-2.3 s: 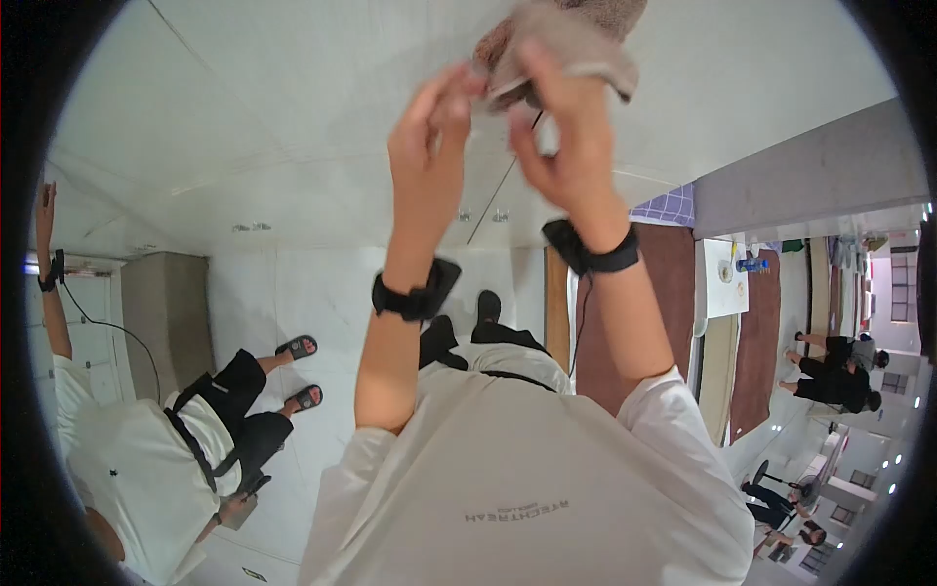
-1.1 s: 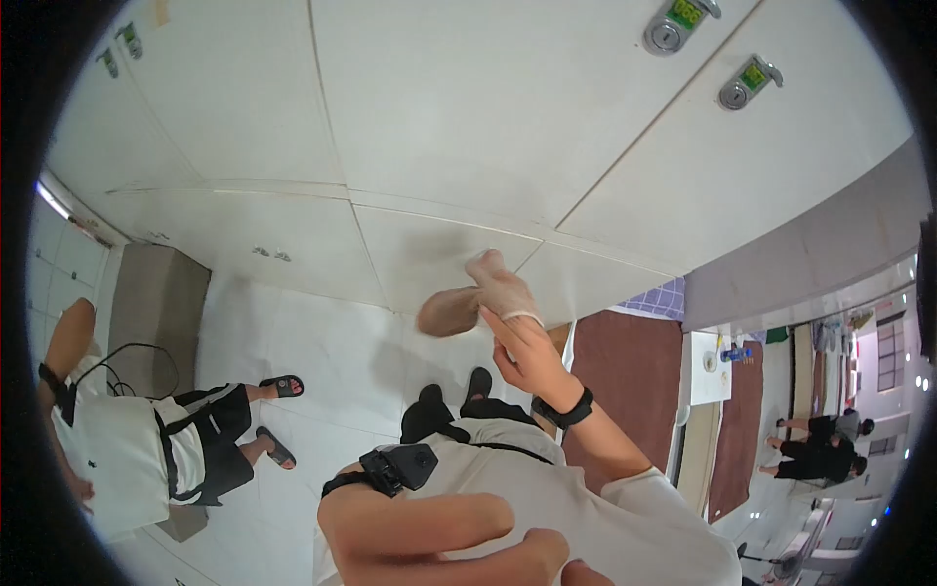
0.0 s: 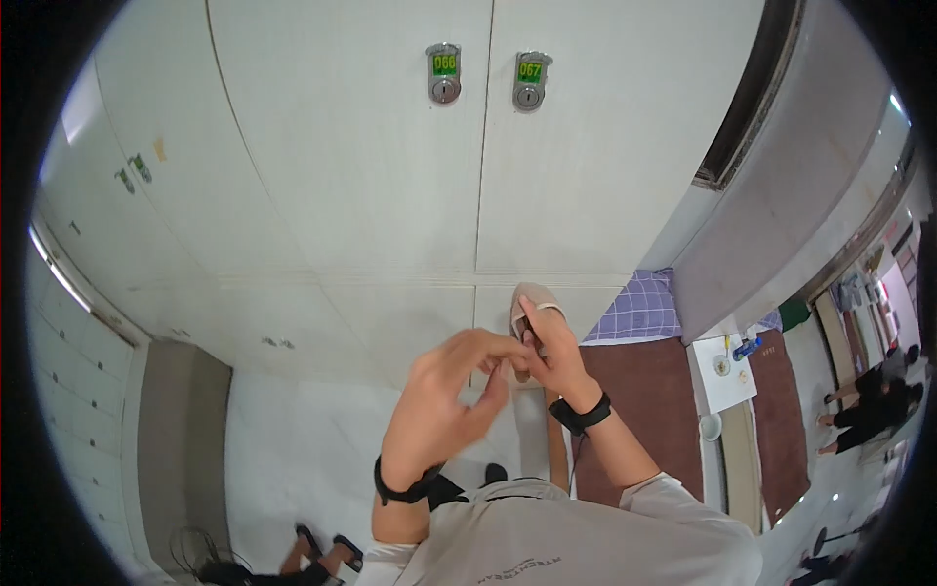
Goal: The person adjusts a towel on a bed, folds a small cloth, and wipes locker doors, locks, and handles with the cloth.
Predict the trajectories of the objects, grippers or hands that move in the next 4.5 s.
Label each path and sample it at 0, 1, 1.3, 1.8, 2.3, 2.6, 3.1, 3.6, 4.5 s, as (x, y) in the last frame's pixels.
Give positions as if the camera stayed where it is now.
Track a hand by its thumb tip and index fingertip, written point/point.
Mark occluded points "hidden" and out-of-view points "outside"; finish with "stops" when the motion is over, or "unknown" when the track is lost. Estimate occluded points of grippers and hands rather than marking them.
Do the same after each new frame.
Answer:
pinkish-brown cloth: (533, 305) (463, 165) (465, 121) (400, 123) (260, 150) (215, 236) (293, 211) (414, 125) (433, 71)
left hand: (511, 391)/(513, 362) (382, 224)/(358, 180) (413, 200)/(404, 163) (416, 197)/(403, 165) (315, 248)/(317, 227) (240, 275)/(237, 245) (300, 239)/(282, 202) (416, 164)/(416, 140) (418, 87)/(409, 72)
right hand: (529, 343)/(525, 304) (433, 149)/(444, 99) (441, 138)/(444, 92) (414, 58)/(421, 36) (256, 164)/(251, 133) (216, 239)/(205, 205) (327, 232)/(337, 184) (426, 152)/(430, 129) (426, 163)/(443, 112)

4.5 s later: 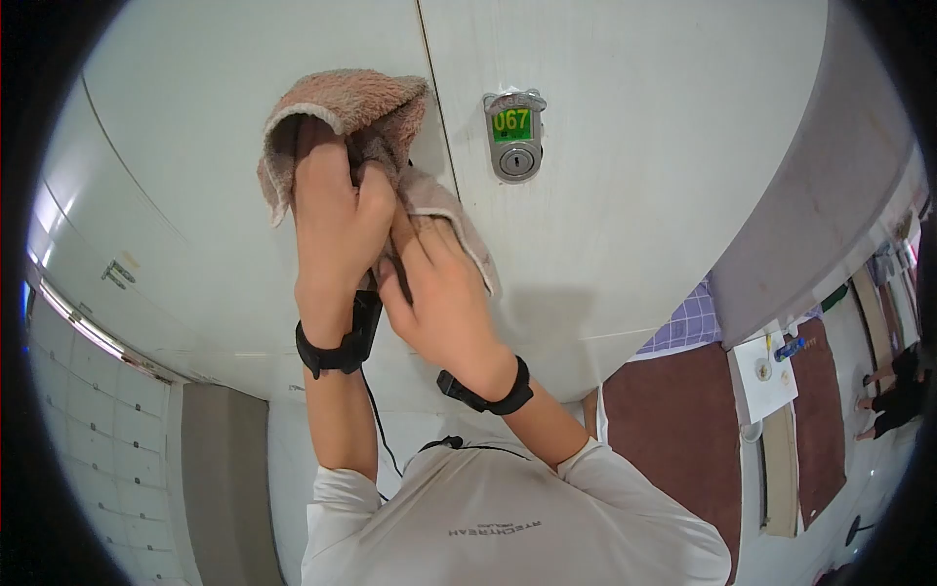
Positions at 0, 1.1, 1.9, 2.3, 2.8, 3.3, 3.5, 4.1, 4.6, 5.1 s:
pinkish-brown cloth: (378, 146) (310, 240) (272, 228) (251, 234) (278, 331) (316, 383) (353, 419) (530, 482) (564, 452) (499, 439)
white locker door 065: (110, 198) (110, 198) (327, 133) (258, 172) (164, 276) (199, 347) (251, 364) (610, 366) (669, 258) (571, 272)
left hand: (363, 174)/(351, 151) (320, 267)/(295, 240) (272, 239)/(248, 218) (253, 253)/(240, 235) (306, 362)/(298, 342) (341, 398)/(336, 376) (386, 442)/(373, 419) (540, 494)/(547, 478) (561, 477)/(574, 457) (483, 454)/(494, 435)
right hand: (392, 267)/(400, 200) (323, 254)/(305, 222) (282, 240)/(268, 221) (283, 252)/(271, 236) (260, 319)/(252, 308) (317, 408)/(308, 400) (341, 447)/(334, 432) (551, 492)/(578, 466) (573, 473)/(599, 458) (466, 448)/(505, 445)

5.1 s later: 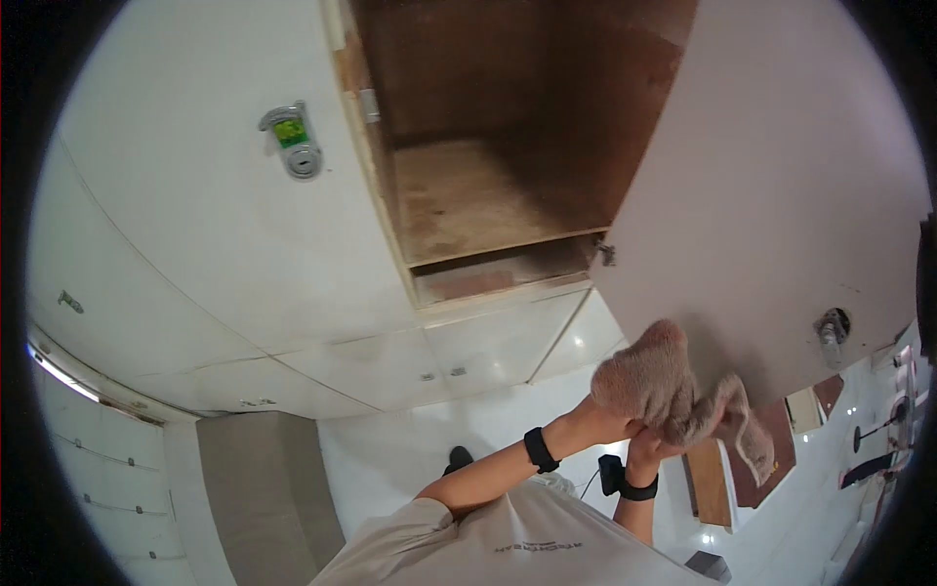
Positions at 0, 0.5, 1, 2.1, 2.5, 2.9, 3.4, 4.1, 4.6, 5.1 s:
pinkish-brown cloth: (674, 388) (300, 203) (304, 143) (185, 510) (180, 516) (229, 513) (278, 483) (333, 319) (378, 326) (597, 375)
white locker door 065: (776, 183) (729, 172) stops
white locker door 063: (205, 146) (188, 102) (197, 56) hidden hidden hidden hidden (150, 175) (179, 135) (200, 128)
left hand: (642, 418)/(653, 392) (322, 239)/(312, 214) (325, 148)/(304, 116) (205, 492)/(193, 477) (197, 529)/(192, 509) (251, 525)/(243, 509) (317, 502)/(306, 482) (381, 352)/(381, 331) (424, 345)/(422, 327) (577, 417)/(595, 389)
right hand: (652, 410)/(693, 387) (368, 232)/(393, 168) (350, 212)/(373, 147) (270, 519)/(236, 496) (240, 542)/(206, 523) (270, 537)/(243, 511) (313, 505)/(296, 475) (368, 345)/(362, 316) (425, 342)/(412, 318) (610, 392)/(678, 413)

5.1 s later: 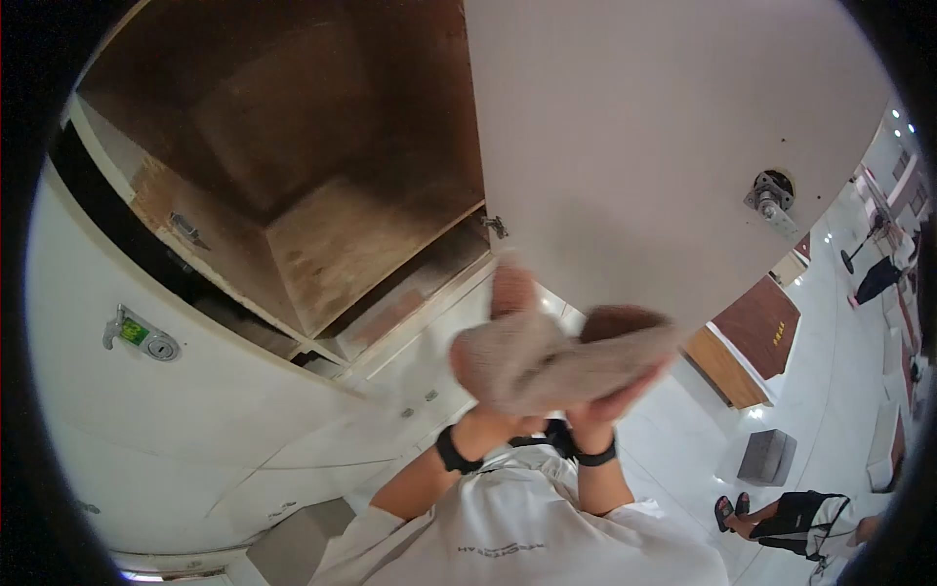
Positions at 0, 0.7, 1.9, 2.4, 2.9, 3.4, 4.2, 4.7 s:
pinkish-brown cloth: (549, 356) (648, 368) (518, 425) (433, 432) (408, 444) (373, 399) (362, 305) (329, 275)
white locker door 065: (659, 117) (721, 137) (611, 116) (403, 129) (366, 106) (377, 56) outside (344, 43)
left hand: (552, 404)/(557, 367) (657, 427)/(672, 368) (541, 459)/(540, 414) (476, 448)/(465, 405) (454, 465)/(401, 407) (422, 444)/(403, 419) (399, 348)/(366, 317) (376, 290)/(352, 259)
right hand: (570, 369)/(657, 360) (696, 366)/(739, 336) (523, 472)/(562, 367) (457, 482)/(488, 389) (415, 468)/(419, 383) (367, 407)/(366, 361) (378, 307)/(384, 259) (349, 263)/(381, 181)

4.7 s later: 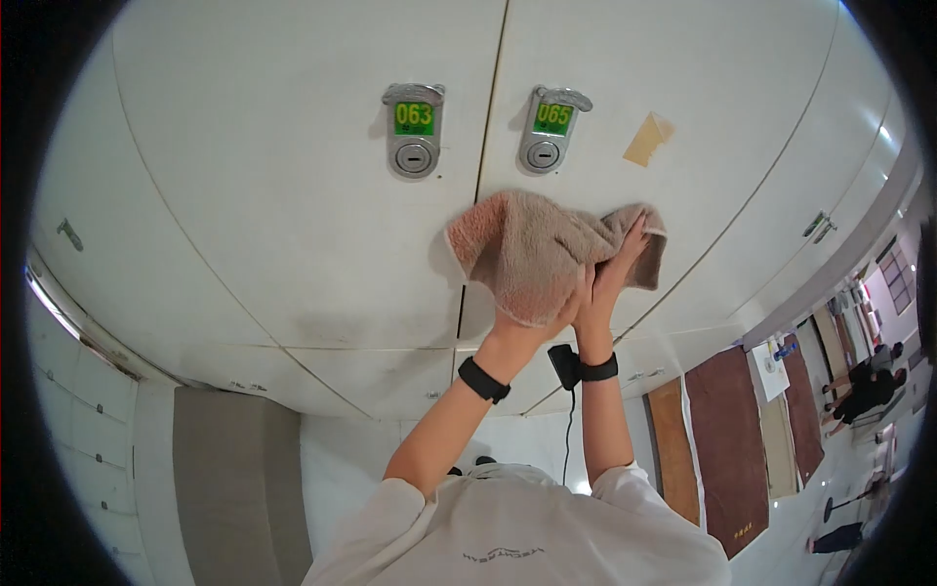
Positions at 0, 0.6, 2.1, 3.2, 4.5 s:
pinkish-brown cloth: (553, 252) (546, 293) (465, 409) (456, 408) (462, 464)
white locker door 065: (659, 103) (618, 161) stops
small white cabinet door: (534, 381) (534, 381) (534, 381) (518, 356) (545, 408)
left hand: (579, 289)/(582, 255) (553, 305)/(542, 274) (478, 426)/(476, 422) (469, 414)/(469, 409) (484, 466)/(481, 459)
right hand: (580, 256)/(639, 222) (540, 296)/(580, 261) (478, 408)/(477, 397) (473, 412)/(465, 394) (489, 461)/(488, 450)

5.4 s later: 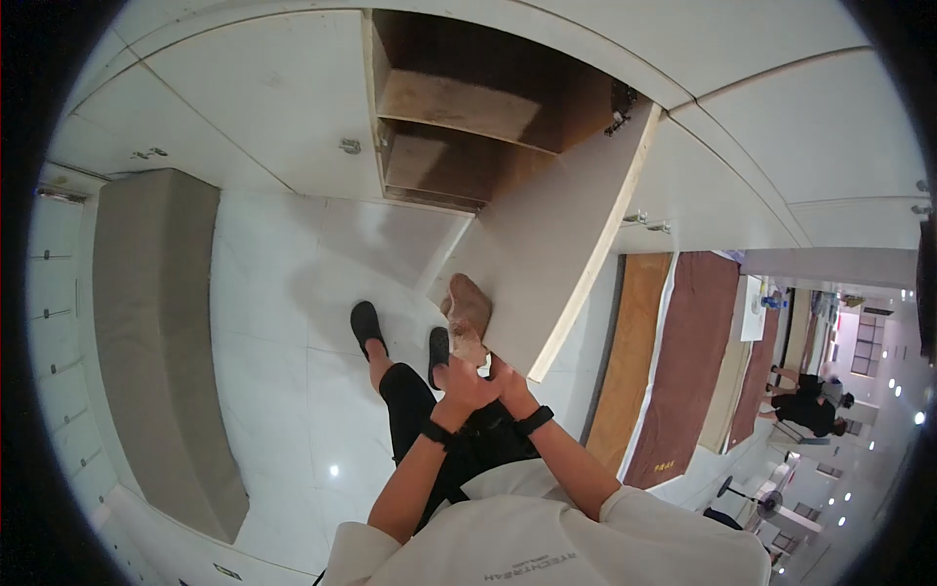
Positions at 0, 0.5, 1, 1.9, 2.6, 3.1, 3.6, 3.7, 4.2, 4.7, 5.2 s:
pinkish-brown cloth: (468, 315) (495, 327) (439, 267) (463, 97) (503, 116) (565, 100) (615, 107) (619, 106) (719, 84) (779, 14) outside
small white cabinet door: (549, 242) (535, 231) (547, 194) (531, 156) (511, 152) (472, 149) (450, 154) (449, 149) (459, 167) (436, 141) (436, 141)
left hand: (511, 369)/(494, 341) (526, 384)/(499, 328) (461, 329)/(455, 288) (422, 153)/(417, 90) (469, 151)/(447, 138) (580, 99)/(559, 44) (580, 116)/(597, 64) (568, 112)/(594, 70) (621, 68)/(622, 13) (779, 29)/(768, 2) outside
right hand: (483, 360)/(488, 337) (493, 359)/(552, 324) (478, 314)/(481, 270) (485, 159)/(497, 96) (546, 150)/(556, 79) (562, 138)/(577, 76) (641, 146)/(657, 97) (646, 156)/(662, 108) (767, 157)/(792, 120) (780, 50)/(821, 48) outside

